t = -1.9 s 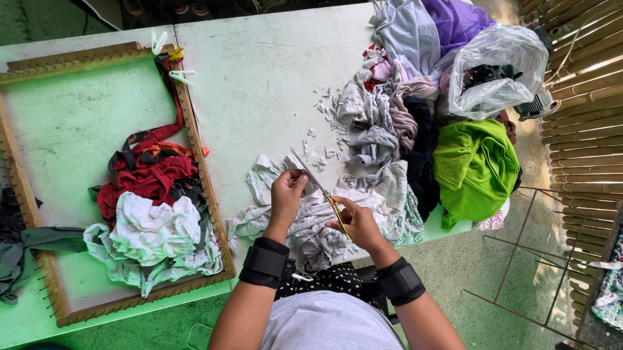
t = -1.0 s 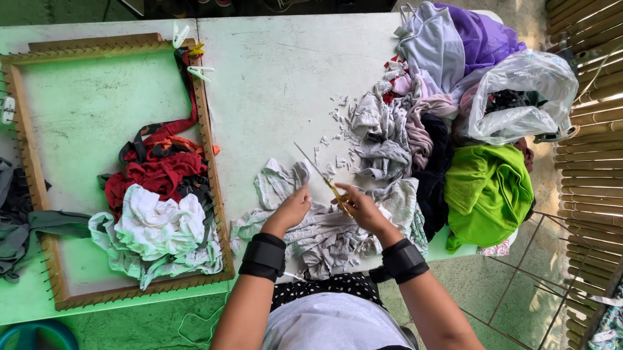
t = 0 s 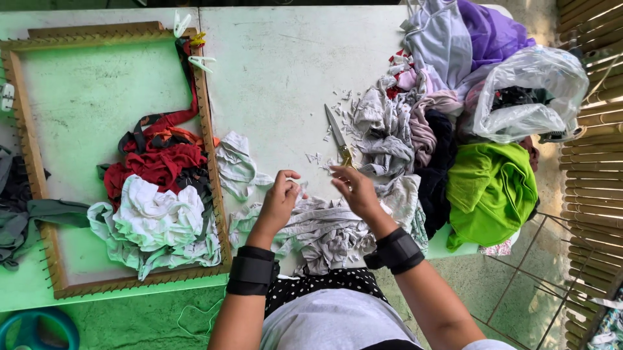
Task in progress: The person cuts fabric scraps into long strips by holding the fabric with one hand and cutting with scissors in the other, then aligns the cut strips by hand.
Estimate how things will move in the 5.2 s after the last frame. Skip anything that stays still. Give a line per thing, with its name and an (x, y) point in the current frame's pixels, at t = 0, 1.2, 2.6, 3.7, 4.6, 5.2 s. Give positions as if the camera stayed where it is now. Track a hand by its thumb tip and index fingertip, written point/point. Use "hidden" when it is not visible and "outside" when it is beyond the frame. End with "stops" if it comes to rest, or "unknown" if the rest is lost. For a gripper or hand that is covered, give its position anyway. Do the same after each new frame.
light grey fabric strips: (313, 222) (305, 208) (330, 212) (323, 207) (321, 211) (299, 212)
left hand: (298, 185)/(297, 177) (273, 197)/(272, 175) (318, 198)/(312, 197) (291, 165)/(289, 170) (323, 202)/(321, 195) (269, 173)/(266, 172)
right hand: (336, 179)/(336, 165) (342, 194)/(339, 189) (373, 187)/(375, 183) (372, 185)/(374, 180) (337, 193)/(331, 175) (337, 201)/(335, 203)

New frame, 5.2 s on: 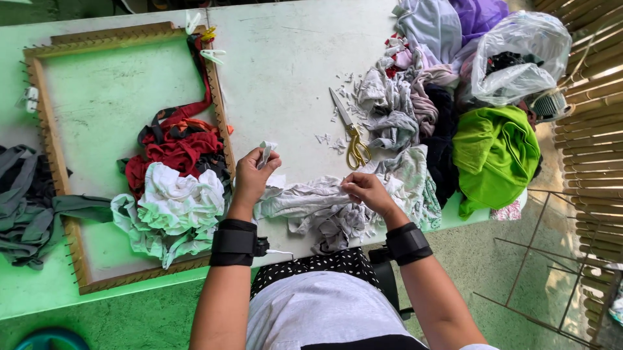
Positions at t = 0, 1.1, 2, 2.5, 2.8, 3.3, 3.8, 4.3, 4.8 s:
light grey fabric strips: (310, 197) (323, 184) (336, 194) (315, 199) (326, 198) stops
left hand: (280, 160)/(276, 159) (280, 151)/(282, 154) (321, 182)/(319, 180) (308, 183)/(303, 182) (320, 186)/(312, 167) (323, 182)/(325, 181) (329, 179)/(328, 176) (328, 178)/(327, 176) (325, 176)/(322, 175)
right hand: (344, 185)/(343, 189) (353, 205)/(350, 202) (365, 181)/(362, 171) (316, 181)/(313, 183) (331, 170)/(329, 172) (345, 164)/(342, 166) (334, 175)/(333, 174) stops

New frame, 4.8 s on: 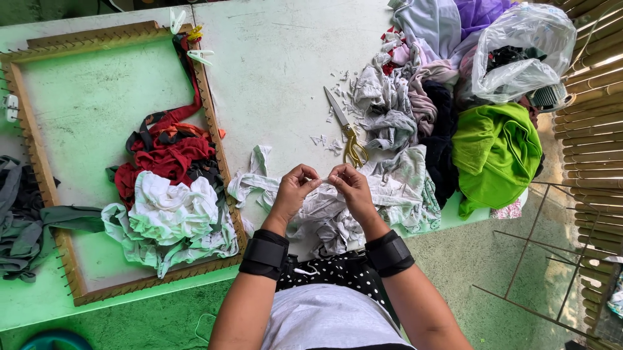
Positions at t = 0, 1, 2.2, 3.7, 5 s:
left hand: (320, 181)/(317, 179) (326, 182)/(325, 182) (336, 188)/(336, 186) (331, 187)/(329, 187) (331, 185)/(335, 189)
right hand: (332, 178)/(333, 178) (333, 195)/(333, 182) (338, 185)/(338, 185) stops

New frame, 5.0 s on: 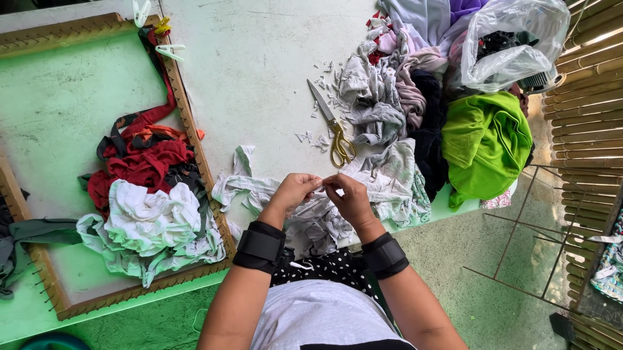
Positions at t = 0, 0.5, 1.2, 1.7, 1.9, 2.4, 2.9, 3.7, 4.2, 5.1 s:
gold-handled scissors: (334, 124) (334, 124) (334, 124) (334, 124) (334, 124) (334, 124) (334, 124) (337, 136) (343, 167) (335, 167)
light grey fabric strips: (317, 208) (319, 204) (320, 210) (321, 212) (321, 212) (320, 213) (321, 201) (309, 195) (323, 194) (316, 196)
left hand: (320, 181)/(323, 184) (316, 175)/(313, 175) (324, 183)/(319, 184) (319, 199)/(313, 200) (318, 198)/(324, 193) (321, 195)/(320, 199) (312, 199)/(308, 200) (294, 169)/(294, 165) (315, 155)/(312, 151) (309, 152)/(304, 153)
right hand: (327, 186)/(327, 181) (327, 184)/(325, 178) (324, 190)/(321, 200) (325, 200)/(329, 210) (327, 197)/(326, 206) (323, 199)/(327, 203) (334, 186)/(333, 187) (349, 163)/(345, 140) (341, 210)/(344, 171) (337, 202)/(337, 173)

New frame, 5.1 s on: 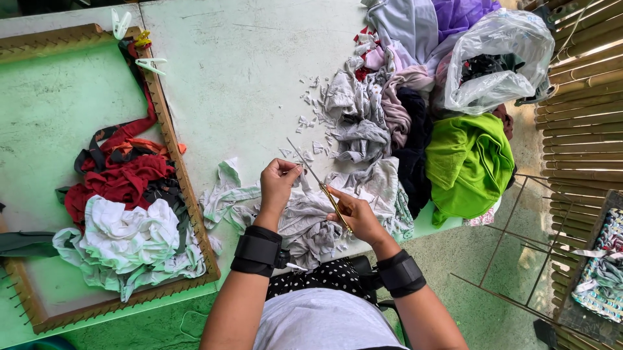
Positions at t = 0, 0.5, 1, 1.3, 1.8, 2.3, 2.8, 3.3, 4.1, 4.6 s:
gold-handled scissors: (323, 189) (328, 166) (321, 159) (323, 190) (326, 190) (330, 152) (319, 145) stops
light grey fabric strips: (306, 212) (307, 215) (309, 216) (307, 216) (308, 214) (299, 211) (294, 215) (309, 201) (293, 206) (295, 208)
left hand: (300, 167)/(295, 168) (302, 184)/(306, 176) (308, 188)/(309, 182) (304, 175)/(302, 172) (307, 173)/(307, 168) (270, 189)/(261, 185) (271, 198)/(266, 191) (280, 175)/(280, 176) (226, 167)/(221, 167) (294, 199)/(297, 190)
right hand: (326, 219)/(327, 188) (320, 196)/(330, 165) (316, 187)/(326, 159) (323, 220)/(330, 187) (325, 222)/(329, 193) (336, 181)/(336, 152) (333, 178)/(325, 153) (342, 196)/(345, 192) (332, 191)/(326, 183) (301, 199)/(297, 187)

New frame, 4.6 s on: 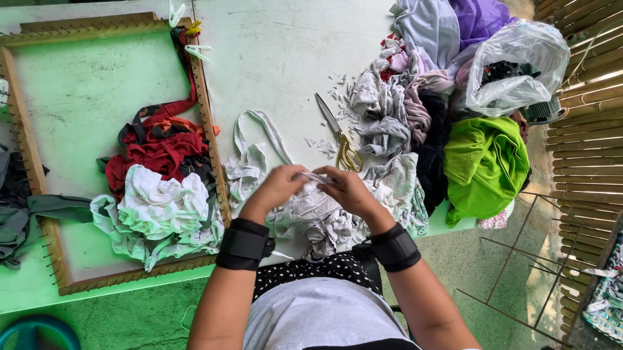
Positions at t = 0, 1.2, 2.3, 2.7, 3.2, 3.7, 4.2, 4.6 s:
light grey fabric strips: (313, 197) (298, 203) (310, 192) (313, 192) (306, 195) (309, 190) (319, 188) (316, 190)
left hand: (313, 189)/(316, 181) (260, 202)/(260, 195) (179, 145)/(172, 147) (109, 158)/(102, 159) (250, 169)/(246, 162) (281, 181)/(280, 170) (213, 156)/(209, 155) (250, 168)/(241, 166)
right hand: (320, 188)/(316, 177) (310, 184)/(305, 175) (355, 199)/(358, 197) (387, 191)/(383, 195) (338, 195)/(336, 182) (334, 191)/(329, 190) (372, 188)/(369, 195) (343, 207)/(357, 205)

